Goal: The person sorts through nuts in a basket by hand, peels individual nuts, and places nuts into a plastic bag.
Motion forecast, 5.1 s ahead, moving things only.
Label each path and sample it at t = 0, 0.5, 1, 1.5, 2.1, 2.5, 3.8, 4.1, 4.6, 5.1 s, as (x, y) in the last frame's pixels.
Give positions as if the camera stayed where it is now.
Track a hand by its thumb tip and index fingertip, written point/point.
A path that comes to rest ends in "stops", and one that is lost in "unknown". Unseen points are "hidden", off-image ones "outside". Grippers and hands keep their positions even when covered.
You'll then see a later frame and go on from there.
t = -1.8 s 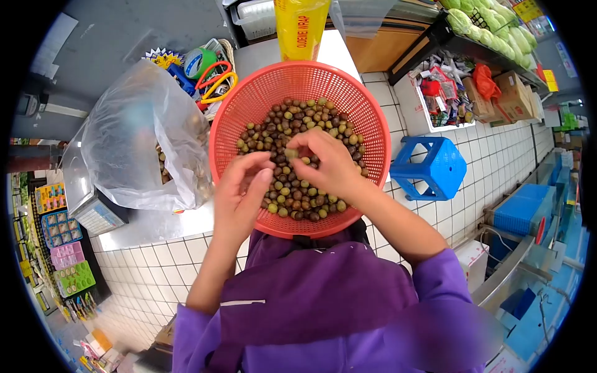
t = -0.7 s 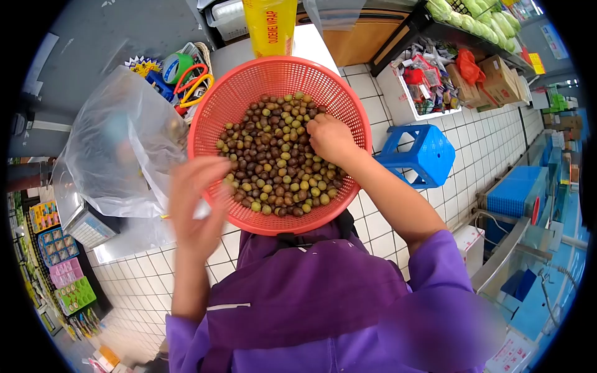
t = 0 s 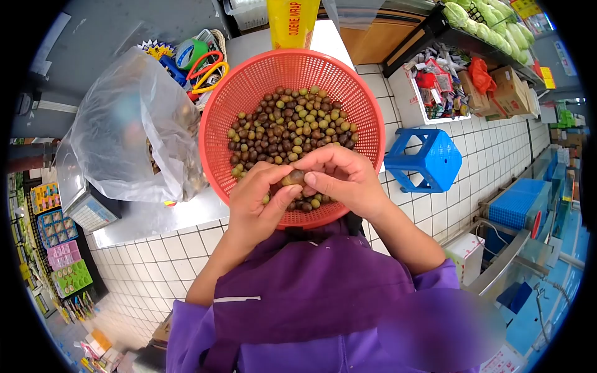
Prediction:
green-brown nut: (293, 178) (293, 184) (278, 190) (266, 197) (278, 201) (274, 195) (292, 168) (293, 178) (289, 179) (278, 187)
left hand: (296, 189)/(292, 168) (295, 196)/(294, 172) (290, 197)/(289, 170) (273, 202)/(274, 174) (290, 210)/(285, 185) (281, 203)/(277, 180) (293, 179)/(293, 154) (292, 183)/(299, 163) (291, 188)/(286, 170) (283, 195)/(278, 182)
right hand: (311, 179)/(300, 161) (306, 181)/(304, 171) (300, 184)/(302, 172) (283, 184)/(274, 175) (283, 193)/(278, 196) (286, 191)/(272, 187) (299, 167)/(289, 159) (298, 177)/(295, 168) (297, 180)/(297, 174) (294, 174)/(285, 171)

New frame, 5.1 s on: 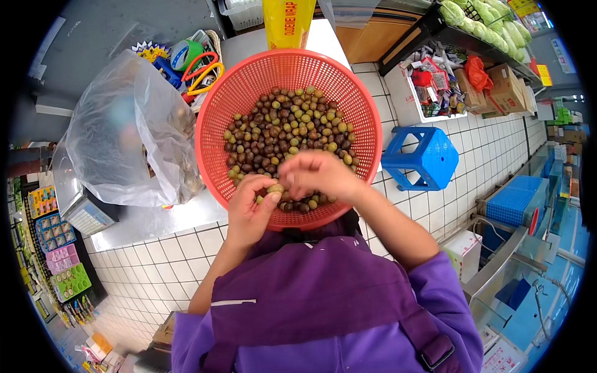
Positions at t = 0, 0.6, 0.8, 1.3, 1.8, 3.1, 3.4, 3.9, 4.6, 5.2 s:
olive-green nut: hidden hidden hidden hidden hidden (286, 188) (275, 185) (277, 198) (264, 210) hidden
left hand: (280, 198)/(275, 185) (270, 175)/(274, 171) (265, 171)/(270, 168) (175, 196)/(174, 190) (279, 200)/(284, 190) (281, 198)/(285, 178) (275, 194)/(276, 172) (280, 208)/(283, 183) (268, 219)/(272, 203) (122, 145)/(120, 128)
right hand: (291, 176)/(282, 173) (303, 132)/(300, 122) (284, 137)/(283, 130) (344, 152)/(343, 147) (341, 161)/(339, 153) (290, 191)/(288, 184) (287, 183)/(283, 181) (288, 203)/(285, 189) (272, 216)/(276, 204) (347, 180)/(346, 173)

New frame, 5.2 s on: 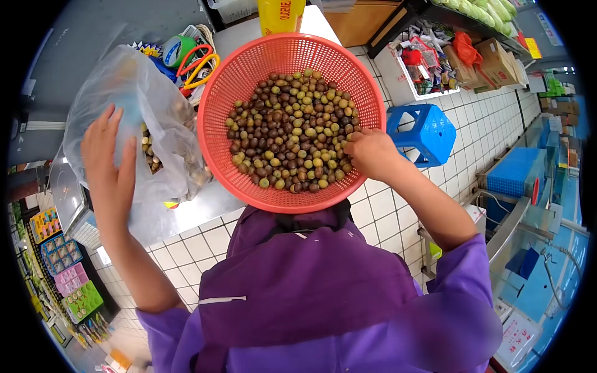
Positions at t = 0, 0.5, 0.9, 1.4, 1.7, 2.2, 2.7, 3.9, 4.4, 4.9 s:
yellow-green oval nut: hidden hidden hidden hidden hidden hidden (299, 134) (292, 161) (294, 167) (295, 170)
left hand: (125, 138)/(121, 120) (294, 192)/(292, 185) (286, 188)/(292, 186) (254, 151)/(253, 150) (275, 155)/(272, 142) (276, 161)/(271, 153) (268, 156)/(276, 146) (298, 171)/(295, 149) (300, 181)/(285, 171) (301, 183)/(298, 149)
right hand: (355, 156)/(353, 150) (326, 159)/(316, 147) (332, 142)/(316, 138) (299, 152)/(292, 148) (291, 153)/(286, 143) (335, 115)/(330, 109) (302, 141)/(293, 128) (313, 147)/(296, 113) (306, 165)/(293, 154) (306, 165)/(290, 157)

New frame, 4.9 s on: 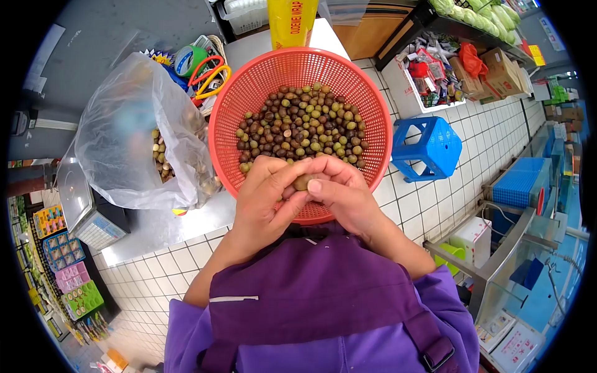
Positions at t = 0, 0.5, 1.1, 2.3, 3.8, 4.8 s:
yellow-green oval nut: (304, 183) (303, 198) (291, 197) hidden hidden hidden
left hand: (309, 195)/(307, 163) (304, 207)/(311, 183) (296, 206)/(290, 194) (259, 218)/(263, 206) (292, 185)/(297, 171) (290, 211)/(296, 194)
right hand: (314, 179)/(299, 171) (311, 192)/(301, 181) (305, 206)/(288, 188) (315, 196)/(309, 188) (316, 135)/(321, 135) (268, 149)/(266, 147)

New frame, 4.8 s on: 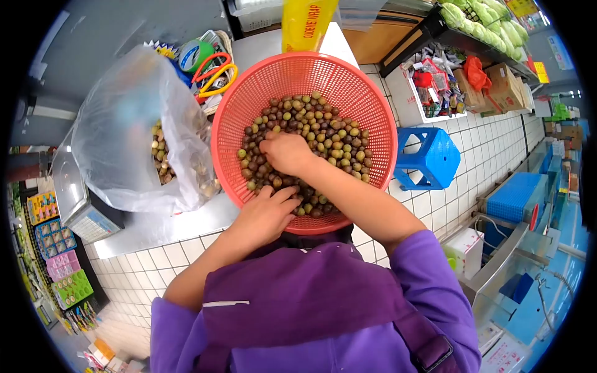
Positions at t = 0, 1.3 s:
left hand: (289, 218)/(297, 202) (278, 205)/(282, 192)
right hand: (270, 153)/(268, 150) (123, 123)/(112, 115)

